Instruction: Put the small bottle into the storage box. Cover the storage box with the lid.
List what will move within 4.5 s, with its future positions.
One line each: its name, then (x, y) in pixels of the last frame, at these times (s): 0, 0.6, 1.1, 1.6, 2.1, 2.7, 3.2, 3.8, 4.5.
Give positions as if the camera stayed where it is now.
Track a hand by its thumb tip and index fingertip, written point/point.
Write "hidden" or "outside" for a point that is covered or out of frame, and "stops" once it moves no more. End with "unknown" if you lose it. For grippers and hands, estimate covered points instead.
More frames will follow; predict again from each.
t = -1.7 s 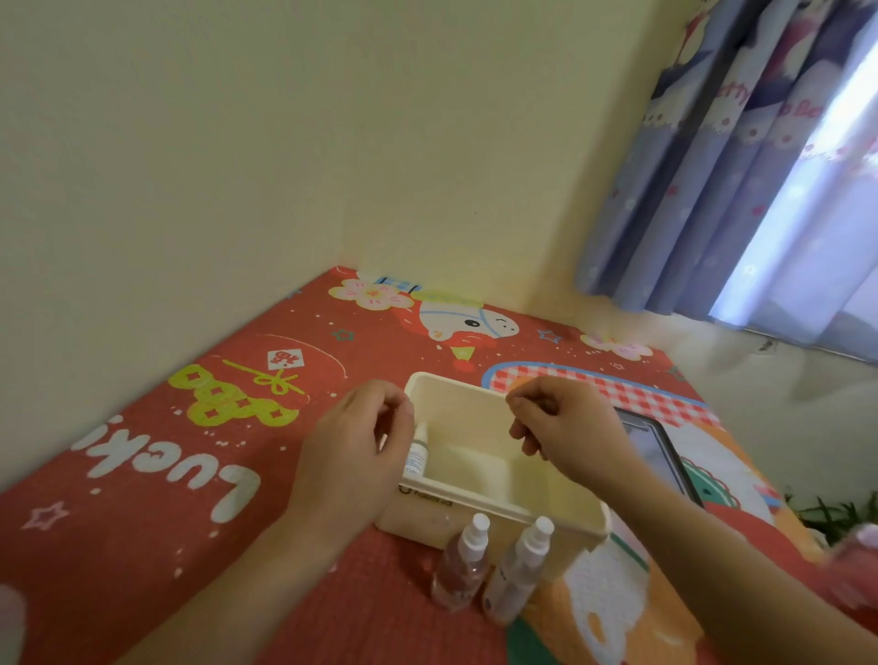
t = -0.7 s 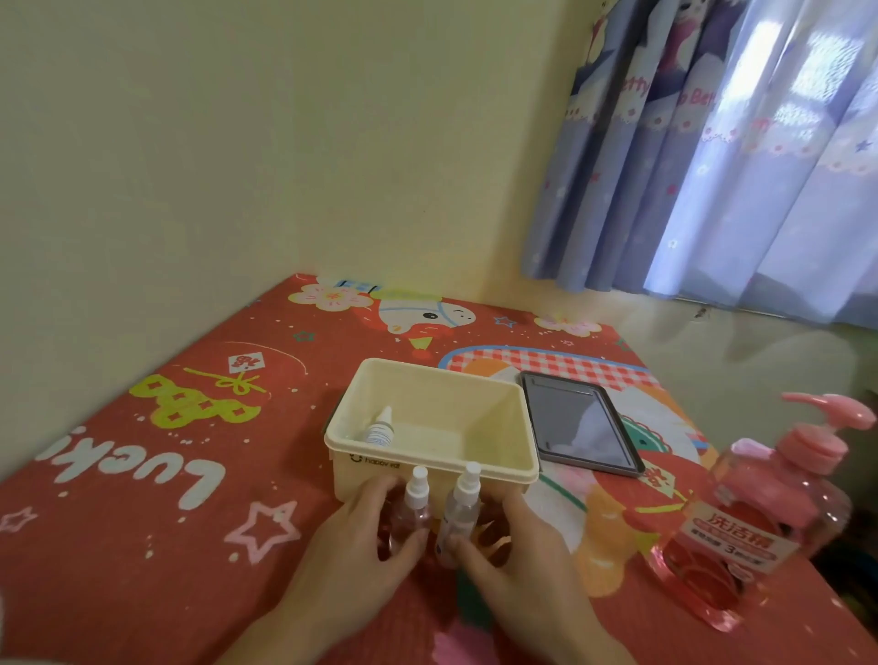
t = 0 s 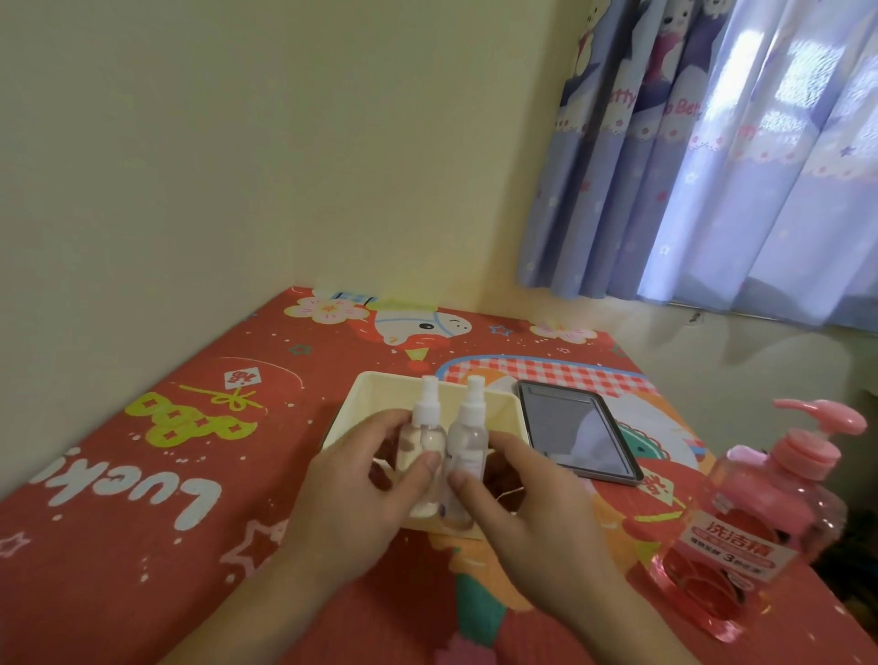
small clear spray bottle: (423, 450) (426, 370) (415, 421) (415, 443) (415, 447) (413, 453) (411, 454) (413, 453) (399, 445)
small spray bottle with white label: (466, 454) (462, 378) (445, 428) (435, 441) (433, 446) (428, 447) stops
left hand: (434, 457)/(428, 421) (442, 359)/(427, 351) (438, 403)/(414, 425) (418, 430)/(402, 432) (408, 446)/(398, 453) (404, 459)/(393, 456) (403, 461)/(393, 455) (406, 447)/(393, 457) (416, 343)/(405, 379)
right hand: (452, 473)/(453, 449) (457, 373)/(451, 380) (437, 419)/(450, 440) (424, 448)/(444, 461) (427, 454)/(439, 467) (426, 451)/(437, 467) (425, 453)/(435, 469) (429, 454)/(435, 464) (509, 361)/(493, 358)

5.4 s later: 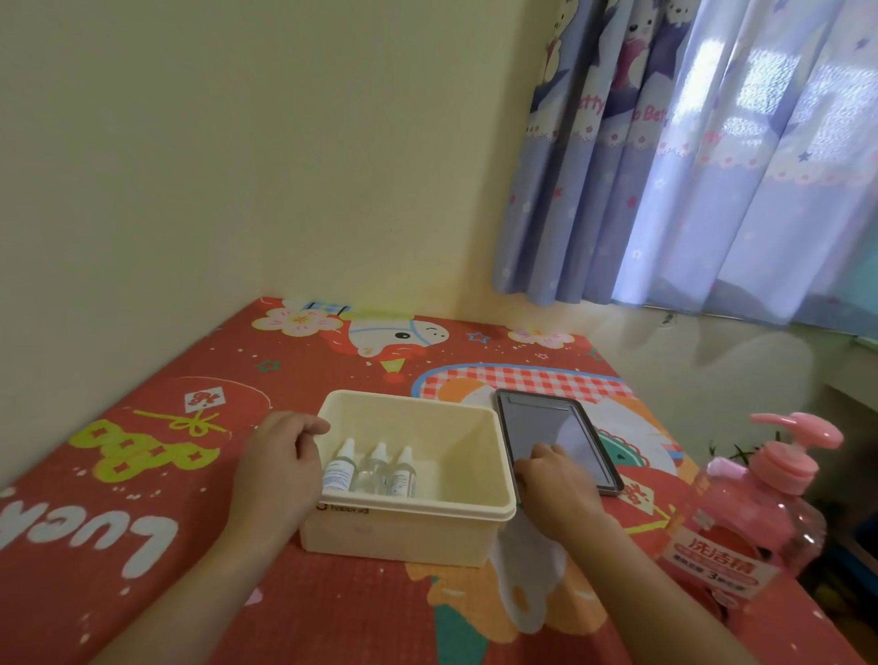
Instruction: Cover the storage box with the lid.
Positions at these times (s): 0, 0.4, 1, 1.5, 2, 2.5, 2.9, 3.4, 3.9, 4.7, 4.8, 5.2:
gray plastic lid: (554, 437) (551, 436) (541, 399) (476, 314) (451, 327) (441, 363) (431, 379) (411, 421) (408, 439) (410, 442) stops
left hand: (297, 433)/(325, 427) (294, 437)/(327, 436) (298, 431)/(328, 439) (309, 385)/(315, 373) (335, 304)/(336, 328) (340, 315)/(337, 330) (334, 356)/(327, 354) (325, 398)/(317, 418) (323, 401)/(315, 419) (334, 372)/(314, 407) stops
right hand: (519, 476)/(515, 474) (517, 483)/(516, 468) (548, 416)/(546, 391) (560, 334)/(571, 341) (573, 304)/(592, 286) (539, 344)/(550, 331) (534, 386)/(540, 386) (510, 416)/(499, 433) (503, 428)/(497, 436) (501, 403)/(499, 433) (498, 400)/(501, 435) (504, 416)/(501, 435)

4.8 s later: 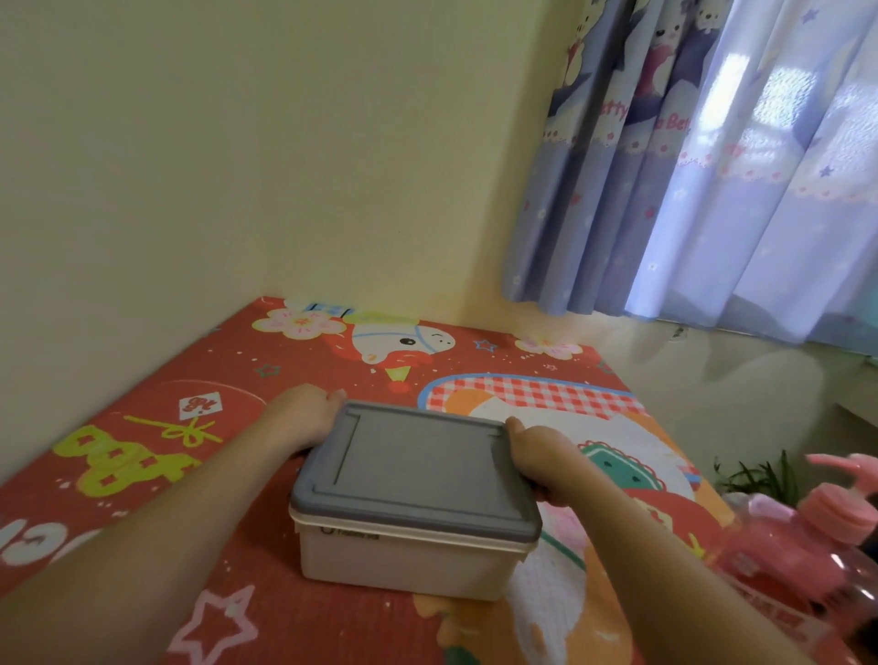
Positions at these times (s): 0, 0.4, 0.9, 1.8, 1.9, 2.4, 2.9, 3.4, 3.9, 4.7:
cream plastic storage box: (412, 537) (412, 537) (412, 537) (412, 537) (412, 537) (412, 537) (412, 537) (405, 562) (408, 562) (378, 654)
left hand: (340, 385)/(318, 421) (337, 389)/(316, 422) (336, 399)/(320, 419) (323, 415)/(316, 428) (326, 417)/(309, 423) (296, 432)/(307, 460) (315, 431)/(332, 448) (317, 419)/(343, 441) (319, 413)/(344, 438) (365, 483)/(352, 423)
right hand: (513, 420)/(516, 458) (520, 438)/(518, 459) (521, 456)/(520, 475) (507, 445)/(519, 487) (515, 440)/(533, 481) (539, 476)/(517, 513) (531, 458)/(503, 489) (529, 449)/(490, 478) (524, 450)/(501, 491) (475, 502)/(496, 445)

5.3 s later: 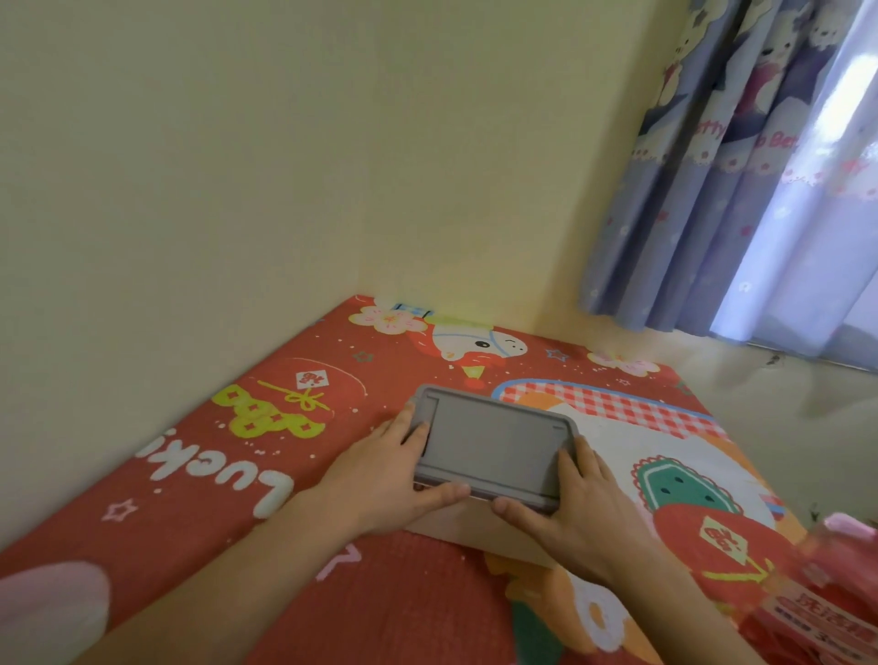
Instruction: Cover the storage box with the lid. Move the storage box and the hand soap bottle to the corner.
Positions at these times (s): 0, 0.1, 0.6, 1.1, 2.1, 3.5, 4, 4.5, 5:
cream plastic storage box: (483, 510) (477, 510) (397, 503) (287, 499) (204, 449) (187, 420) (377, 502) stops
gray plastic lid: (491, 444) (483, 443) (394, 436) (270, 433) (165, 394) (152, 364) (393, 452) stops
left hand: (467, 485)/(426, 413) (463, 483)/(417, 412) (387, 479)/(331, 410) (300, 478)/(216, 447) (225, 453)/(151, 445) (209, 411)/(125, 426) (290, 373)/(274, 354) (479, 437)/(466, 422) (531, 484)/(530, 509)
right hand: (496, 497)/(552, 432) (490, 494)/(539, 429) (415, 480)/(459, 411) (329, 469)/(360, 389) (296, 398)/(268, 359) (302, 378)/(274, 366) (377, 388)/(368, 376) (530, 438)/(529, 420) (612, 491)/(608, 489)

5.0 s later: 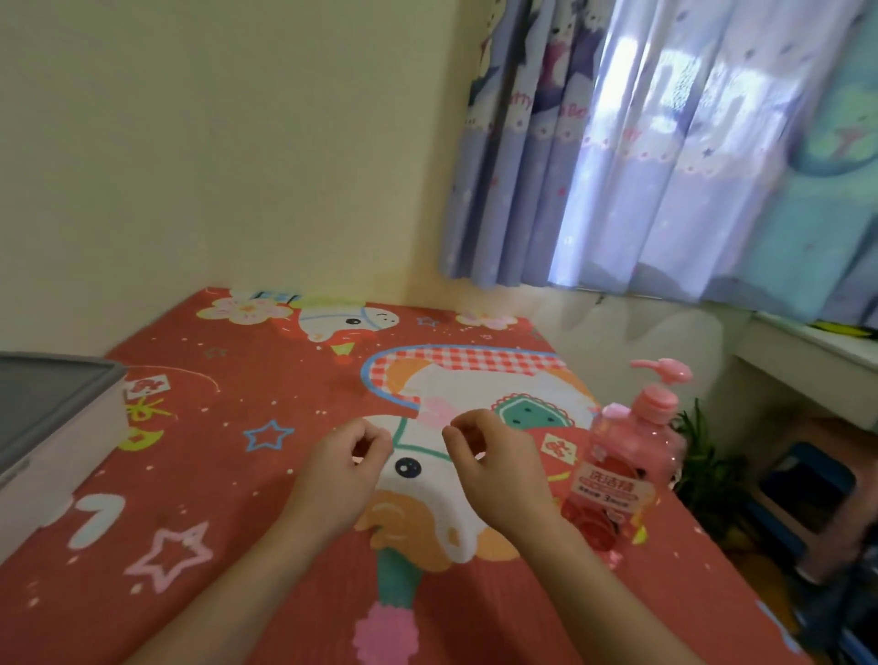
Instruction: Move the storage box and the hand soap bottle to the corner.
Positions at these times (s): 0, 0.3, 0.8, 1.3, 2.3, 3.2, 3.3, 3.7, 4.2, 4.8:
pink pump soap bottle: (620, 473) (620, 473) (620, 473) (618, 471) (464, 444) (233, 464) (198, 470) (62, 504) outside outside
left hand: (384, 436)/(384, 459) (433, 441)/(435, 485) (550, 481)/(539, 427) (581, 512)/(579, 440) (425, 494)/(444, 437) (200, 514)/(199, 473) (167, 524)/(162, 480) (58, 571)/(12, 541) outside outside
right hand: (451, 425)/(450, 425) (525, 440)/(514, 433) (670, 439)/(705, 447) (604, 490)/(653, 447) (465, 465)/(511, 397) (247, 494)/(282, 405) (222, 499)/(253, 407) (101, 542)/(108, 435) outside outside

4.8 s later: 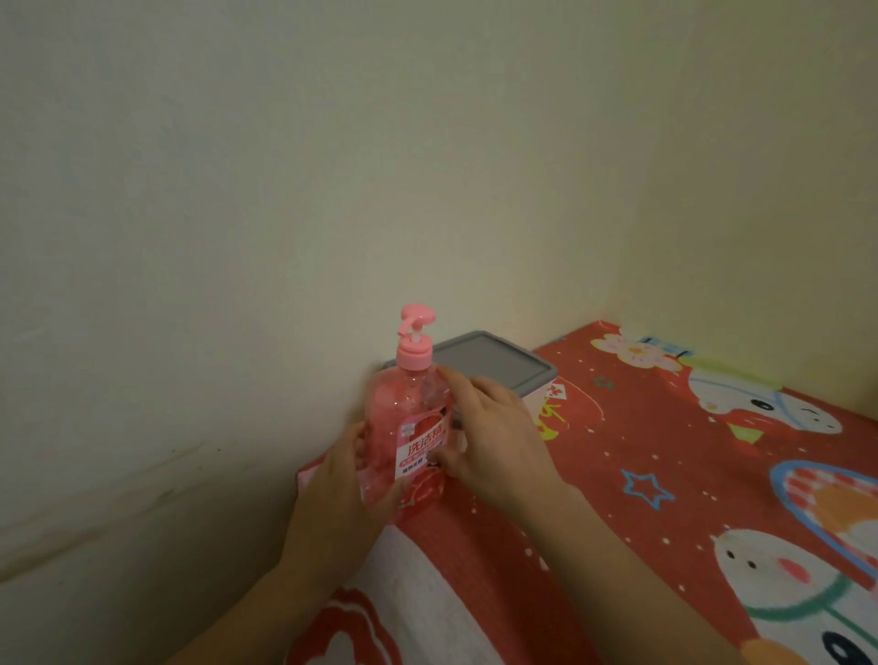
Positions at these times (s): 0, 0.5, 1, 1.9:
pink pump soap bottle: (407, 428) (388, 407) (368, 388) (363, 382)
left hand: (418, 475)/(373, 424) (399, 448)/(358, 405) (375, 431)/(341, 396) (371, 420)/(337, 403)
right hand: (429, 445)/(439, 358) (410, 419)/(416, 341) (390, 401)/(394, 328) (382, 391)/(389, 322)

